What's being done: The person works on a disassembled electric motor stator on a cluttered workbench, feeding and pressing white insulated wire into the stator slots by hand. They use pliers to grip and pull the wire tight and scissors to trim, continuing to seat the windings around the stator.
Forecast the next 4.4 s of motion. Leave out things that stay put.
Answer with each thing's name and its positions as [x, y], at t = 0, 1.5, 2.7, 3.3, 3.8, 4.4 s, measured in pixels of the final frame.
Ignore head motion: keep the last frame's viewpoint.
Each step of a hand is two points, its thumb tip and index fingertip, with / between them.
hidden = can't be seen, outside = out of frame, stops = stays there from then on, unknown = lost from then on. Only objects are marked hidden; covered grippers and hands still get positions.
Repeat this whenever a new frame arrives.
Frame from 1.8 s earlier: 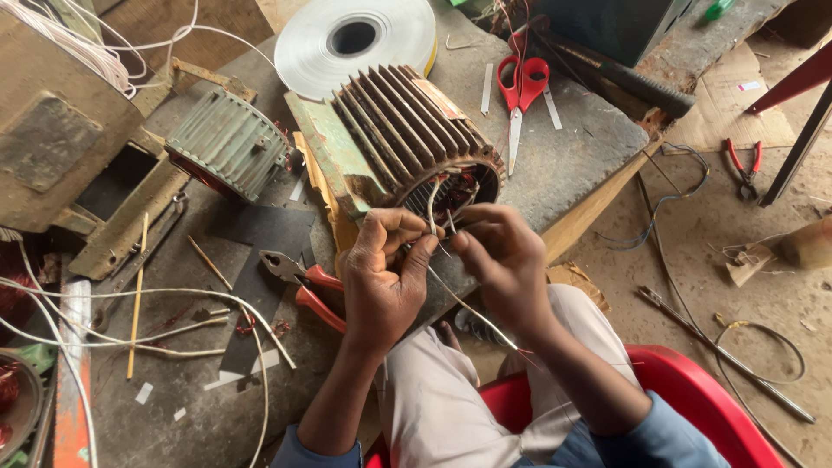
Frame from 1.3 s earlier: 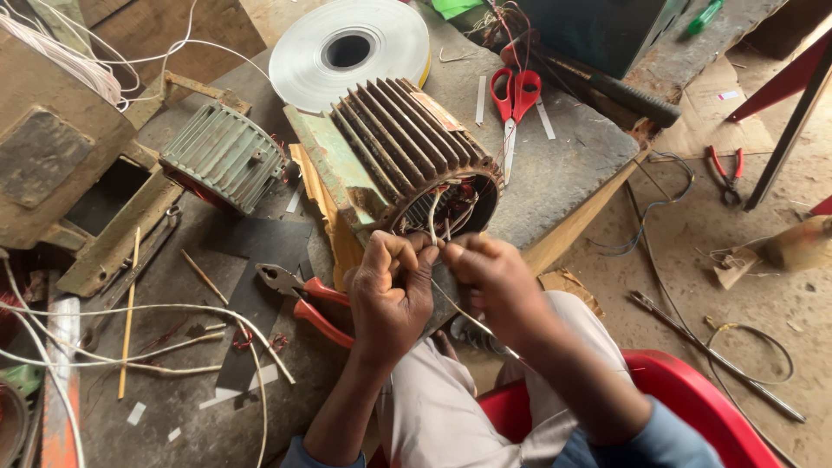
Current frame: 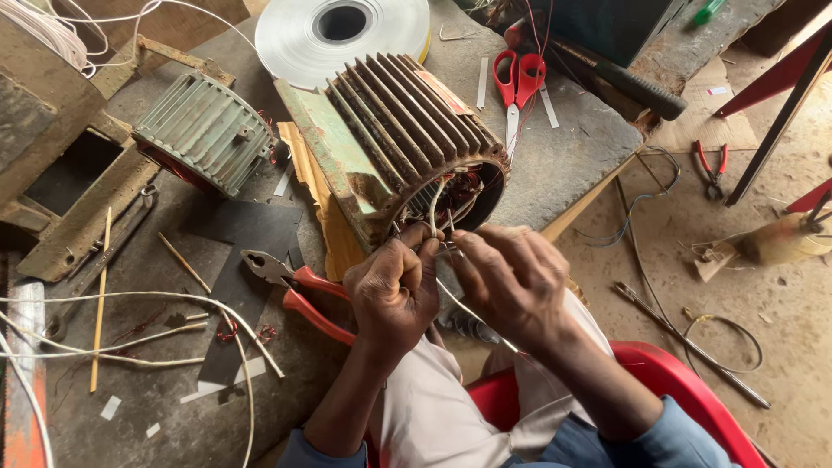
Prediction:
large red-handled pliers: [293, 283] [293, 283] [293, 283] [298, 284] [359, 307] [680, 349]
white insulated lead wire: [433, 229] [435, 231] [365, 299] [365, 299] [365, 299] [419, 234]
left hand: [433, 239]/[409, 279] [436, 241]/[416, 274] [308, 271]/[257, 256] [279, 284]/[221, 247] [244, 352]/[176, 322] [410, 261]/[404, 225]
right hand: [452, 251]/[461, 236] [448, 259]/[468, 237] [566, 314]/[562, 315] [554, 333]/[560, 326] [512, 399]/[513, 351] [628, 381]/[566, 337]

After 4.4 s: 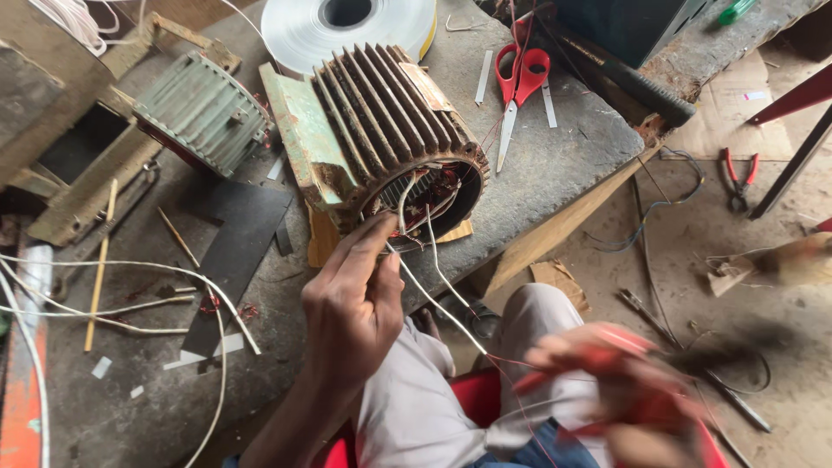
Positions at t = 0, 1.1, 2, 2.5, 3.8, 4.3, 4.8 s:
large red-handled pliers: [643, 364] [489, 300] [505, 281] [494, 293] [491, 322] [505, 261] [456, 258]
white insulated lead wire: [402, 226] [420, 217] [419, 221] [419, 219] [413, 210] [410, 209] [402, 206]
left hand: [391, 253]/[387, 217] [418, 235]/[412, 230] [418, 232]/[414, 227] [417, 233]/[412, 228] [413, 224]/[407, 221] [415, 224]/[409, 221] [405, 232]/[406, 216]
right hand: [597, 391]/[541, 341] [502, 363]/[490, 322] [535, 338]/[529, 265] [520, 355]/[508, 288] [533, 355]/[491, 364] [501, 305]/[504, 261] [445, 293]/[460, 247]

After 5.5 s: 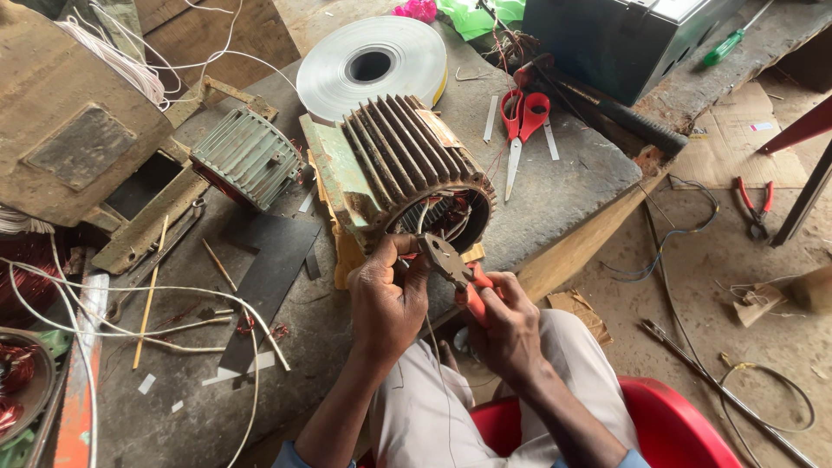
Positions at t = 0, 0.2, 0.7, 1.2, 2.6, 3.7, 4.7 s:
large red-handled pliers: [468, 282] [470, 282] [517, 296] [503, 332] [509, 333] [506, 323] [622, 277]
white insulated lead wire: [420, 231] [422, 231] [428, 244] [434, 244] stops
right hand: [470, 307]/[468, 283] [473, 308]/[476, 285] [530, 331]/[528, 288] [519, 371]/[506, 366] [518, 387]/[510, 355] [517, 355]/[535, 354] [596, 317]/[595, 296]

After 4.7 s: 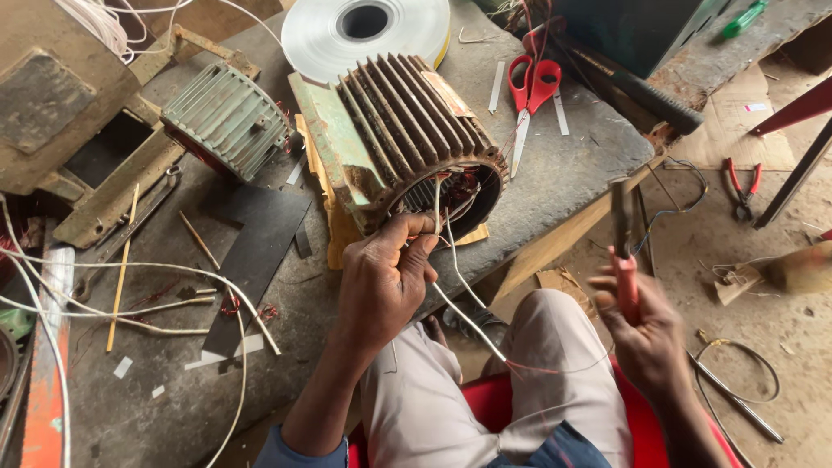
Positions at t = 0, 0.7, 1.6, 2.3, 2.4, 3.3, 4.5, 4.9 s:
large red-handled pliers: [624, 257] [512, 294] [527, 342] [508, 292] [508, 292] [504, 287] [532, 112] [532, 112]
white insulated lead wire: [437, 221] [434, 224] [431, 218] [433, 221] [433, 221] [432, 223] [406, 222] [410, 210]
left hand: [437, 233]/[436, 227] [430, 233]/[424, 227] [426, 231]/[421, 229] [430, 234]/[423, 228] [430, 233]/[424, 228] [427, 233]/[422, 231] [447, 266]/[419, 231] [424, 228]/[419, 216]
right hand: [595, 298]/[594, 277] [520, 339]/[526, 301] [530, 380]/[506, 364] [517, 333]/[523, 301] [515, 333]/[523, 305] [519, 329]/[523, 300] [455, 237]/[424, 223] [450, 215]/[438, 206]

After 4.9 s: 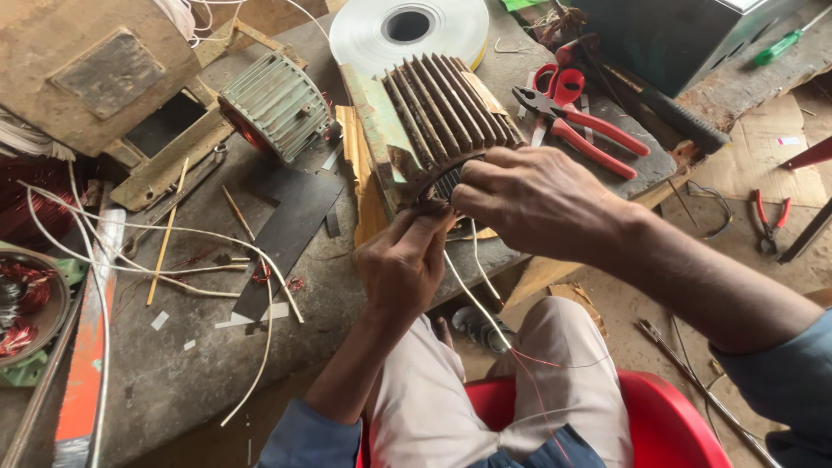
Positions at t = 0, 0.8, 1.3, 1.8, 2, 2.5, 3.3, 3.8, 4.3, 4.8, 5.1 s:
white insulated lead wire: [439, 202] [418, 208] [418, 209] [419, 210] [418, 208] [416, 204] [421, 203] [386, 315] [384, 310] [388, 310] [413, 202]
left hand: [452, 219]/[448, 208] [432, 241]/[426, 221] [428, 237]/[424, 214] [431, 236]/[423, 212] [442, 236]/[426, 210] [443, 218]/[429, 205] [446, 212]/[428, 213] [439, 202]/[425, 224] [432, 210]/[423, 207] [436, 206]/[422, 230] [429, 212]/[361, 198]
right hand: [477, 210]/[466, 201] [480, 216]/[461, 210] [450, 233]/[443, 223] [462, 234]/[451, 220] [483, 220]/[492, 202] [463, 198]/[480, 177] [466, 178]/[494, 183] [467, 171]/[496, 190] [471, 165]/[497, 175] [469, 181]/[483, 180] [472, 177]/[503, 114]

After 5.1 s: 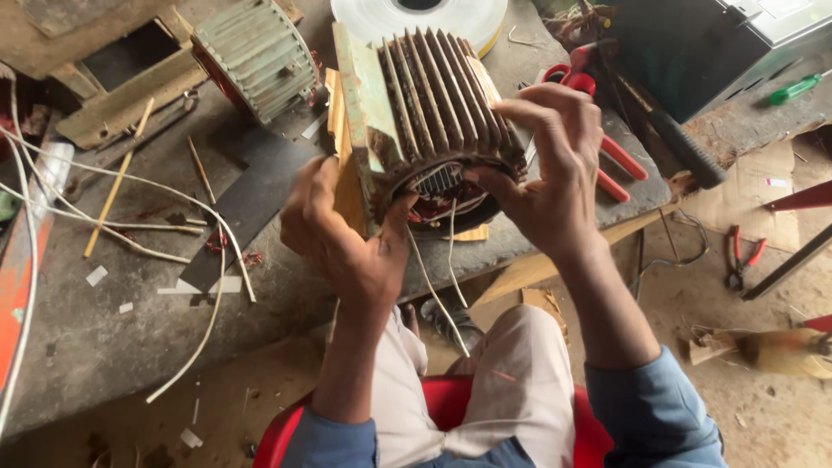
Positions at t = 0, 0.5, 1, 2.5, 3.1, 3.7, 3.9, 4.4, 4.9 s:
large red-handled pliers: [608, 159] [608, 159] [608, 159] [608, 159] [608, 159] [608, 159] [608, 159] [608, 159] [570, 120]
white insulated lead wire: [397, 191] [399, 194] [396, 200] [377, 251] stops
thin reddish wire strand: hidden hidden hidden hidden [538, 167] [517, 185] [530, 187] [607, 214] [579, 239]
left hand: [412, 204]/[340, 177] [419, 198]/[349, 165] [427, 191]/[374, 189] [483, 204]/[494, 187] [489, 191]/[486, 156] [509, 190]/[514, 161] [510, 186]/[515, 164] [502, 178]/[507, 169] [513, 200]/[531, 179]
right hand: [463, 175]/[509, 111] [462, 175]/[492, 121] [461, 171]/[489, 125] [531, 319]/[542, 285] [539, 172]/[561, 191] [526, 200]/[516, 177] [539, 217]/[547, 190] [713, 263]/[714, 264] [571, 162]/[592, 138]

